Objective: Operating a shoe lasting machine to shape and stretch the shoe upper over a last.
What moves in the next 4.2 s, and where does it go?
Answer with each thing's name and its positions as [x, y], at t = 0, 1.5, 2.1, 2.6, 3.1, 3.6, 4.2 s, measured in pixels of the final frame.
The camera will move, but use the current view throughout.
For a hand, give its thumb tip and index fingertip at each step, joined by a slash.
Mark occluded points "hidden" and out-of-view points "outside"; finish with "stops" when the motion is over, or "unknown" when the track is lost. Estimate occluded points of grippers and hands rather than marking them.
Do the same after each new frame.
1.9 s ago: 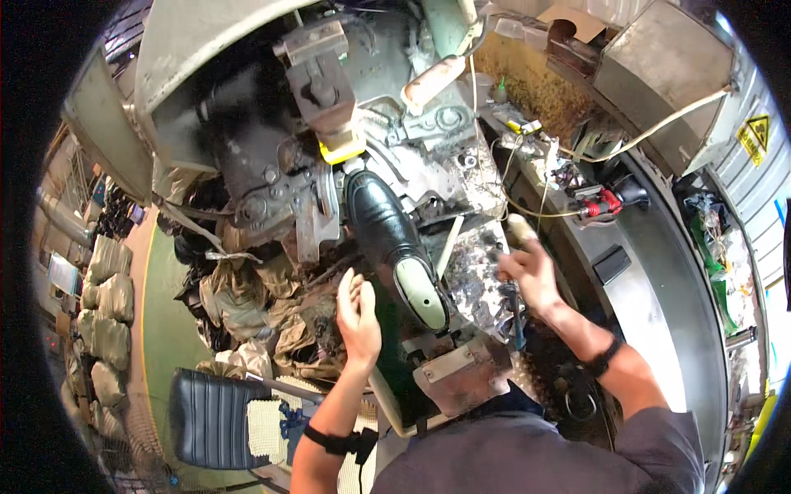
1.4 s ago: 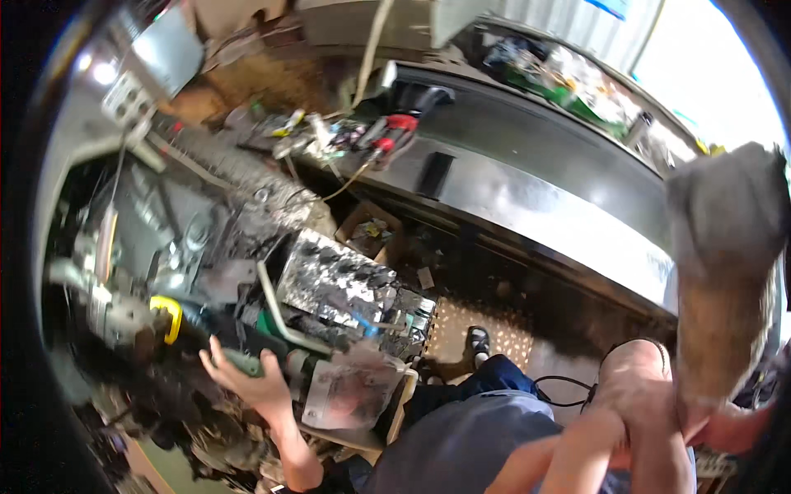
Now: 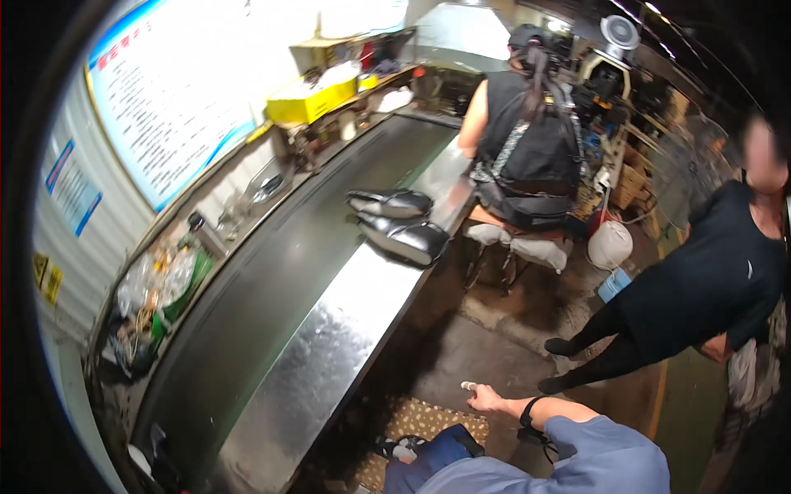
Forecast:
black leather shoe on a green last: hidden hidden hidden outside outside [229, 358] [292, 247]
left hand: outside [287, 470]/[245, 457] unknown
right hand: [469, 399]/[466, 386] [438, 409]/[433, 389] [348, 479]/[315, 463] outside [233, 490]/[215, 447] [226, 332]/[227, 294] [254, 473]/[233, 456]

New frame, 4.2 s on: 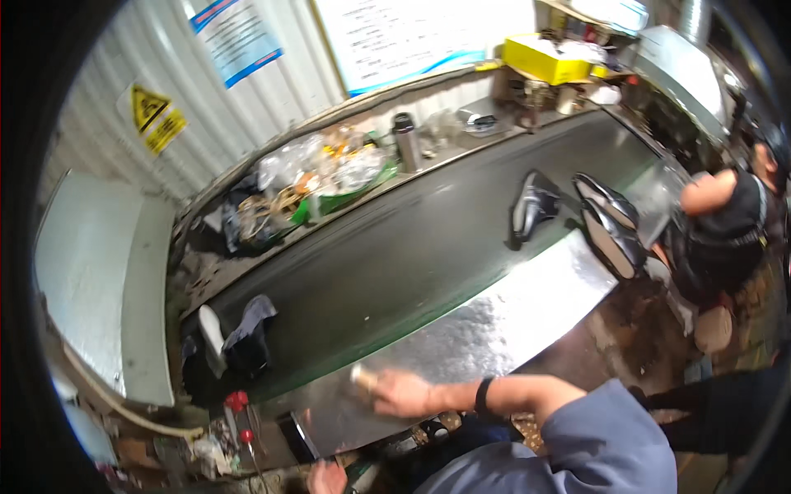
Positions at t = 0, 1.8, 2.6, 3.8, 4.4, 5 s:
black leather boot upper: [248, 340] [472, 336] [469, 363] [443, 394] [415, 448] outside
green shoe last: [213, 340] hidden [381, 391] [480, 428] outside outside
left hand: [320, 462]/[324, 462] [278, 372]/[248, 344] [431, 405]/[433, 389] [409, 358]/[392, 363] [353, 429]/[349, 430] unknown
right hand: [379, 404]/[363, 378] [502, 340]/[521, 331] [539, 365]/[550, 336] [488, 429]/[482, 400] [426, 435]/[414, 409] outside

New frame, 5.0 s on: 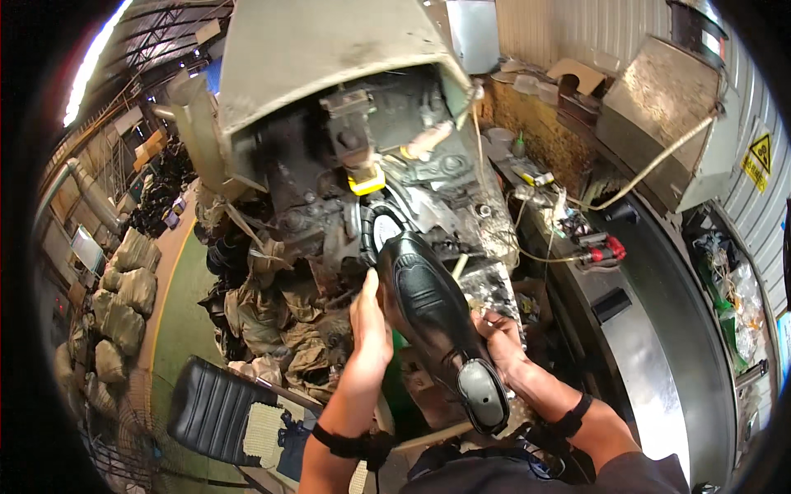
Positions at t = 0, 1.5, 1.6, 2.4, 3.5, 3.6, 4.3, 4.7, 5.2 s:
black leather boot upper: [433, 315] [404, 283] [404, 284] [406, 280] [406, 280] [406, 280] [402, 274] [408, 274] [408, 269]
green shoe last: [481, 393] [419, 328] [420, 329] [417, 327] [417, 327] [417, 327] [421, 325] [426, 324] [431, 325]
left hand: [368, 270]/[391, 272] [375, 290]/[382, 287] [373, 290]/[382, 287] [333, 349]/[330, 345] [347, 377]/[343, 368] [335, 364]/[331, 358] [374, 285]/[399, 278] [377, 289]/[404, 278] [377, 284]/[406, 277]
right hand: [474, 315]/[466, 318] [423, 276]/[420, 268] [423, 274]/[419, 268] [507, 286]/[511, 283] [490, 289]/[497, 282] [475, 282]/[480, 278] [431, 272]/[408, 279] [432, 270]/[404, 281] [440, 273]/[422, 293]

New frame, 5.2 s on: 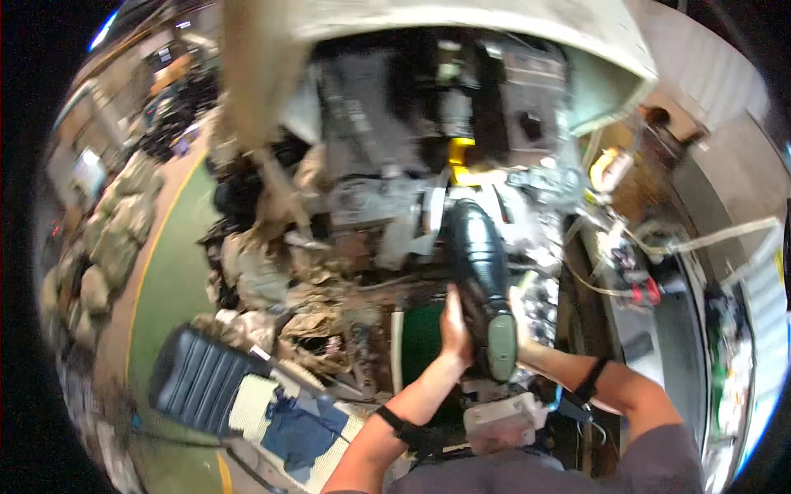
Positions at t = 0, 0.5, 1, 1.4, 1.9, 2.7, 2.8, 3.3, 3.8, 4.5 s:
black leather boot upper: [482, 274] [494, 278] [495, 278] [496, 278] [498, 282] [499, 290] [499, 290] [499, 290] [495, 290] [482, 416]
green shoe last: [501, 346] [508, 328] [508, 323] [508, 320] [509, 323] [505, 330] [505, 330] [505, 330] [504, 322] [544, 391]
left hand: [449, 287]/[481, 284] [527, 335]/[484, 295] unknown
right hand: [517, 289]/[489, 303] [531, 347]/[538, 340] [531, 346]/[539, 340] [529, 342]/[537, 336] [530, 341]/[537, 333] [531, 337]/[540, 331] [531, 336]/[540, 330] [541, 320]/[553, 314] [479, 338]/[523, 288] [534, 453]/[555, 419]

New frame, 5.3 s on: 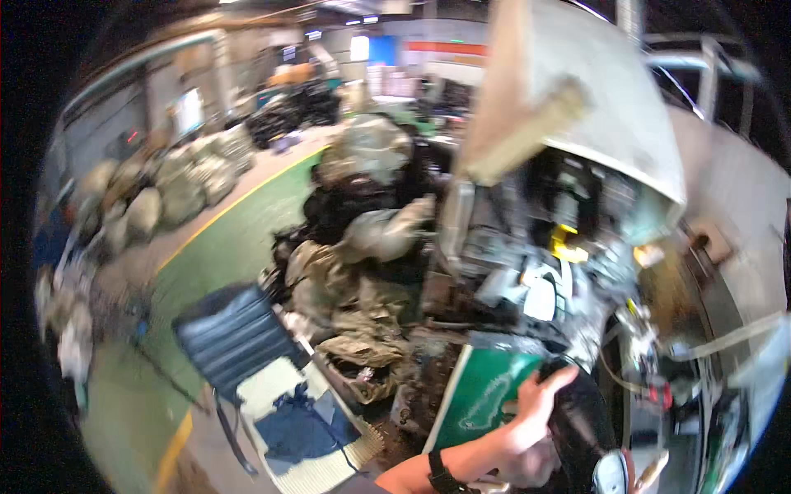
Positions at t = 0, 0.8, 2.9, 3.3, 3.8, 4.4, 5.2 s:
black leather boot upper: hidden [708, 428] hidden hidden outside outside outside
green shoe last: hidden [713, 406] [714, 422] [706, 480] outside outside outside
left hand: [564, 371]/[561, 372] [596, 470]/[592, 467] [673, 427]/[690, 417] outside [668, 493]/outside [653, 483]/[648, 484] outside/[644, 492]

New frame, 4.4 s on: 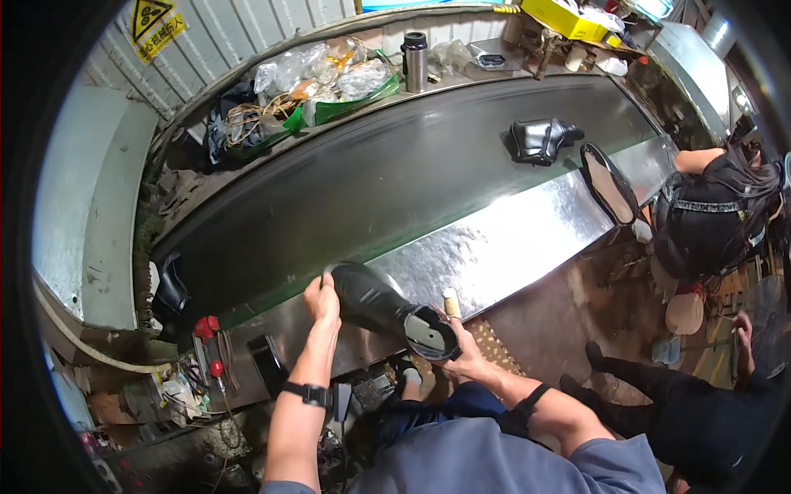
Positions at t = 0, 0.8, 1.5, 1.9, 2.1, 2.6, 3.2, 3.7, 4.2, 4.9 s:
black leather boot upper: [383, 309] [396, 328] [361, 413] outside outside outside outside outside stops
green shoe last: [426, 333] [446, 344] [420, 456] outside outside hidden outside outside stops
left hand: [328, 275]/[331, 279] [352, 285]/[345, 290] [291, 387]/[276, 378] outside outside outside outside outside outside outside
right hand: [428, 363]/[438, 308] [444, 372]/[439, 323] [364, 384]/[351, 360] outside outside outside outside outside outside [294, 484]/[287, 468]

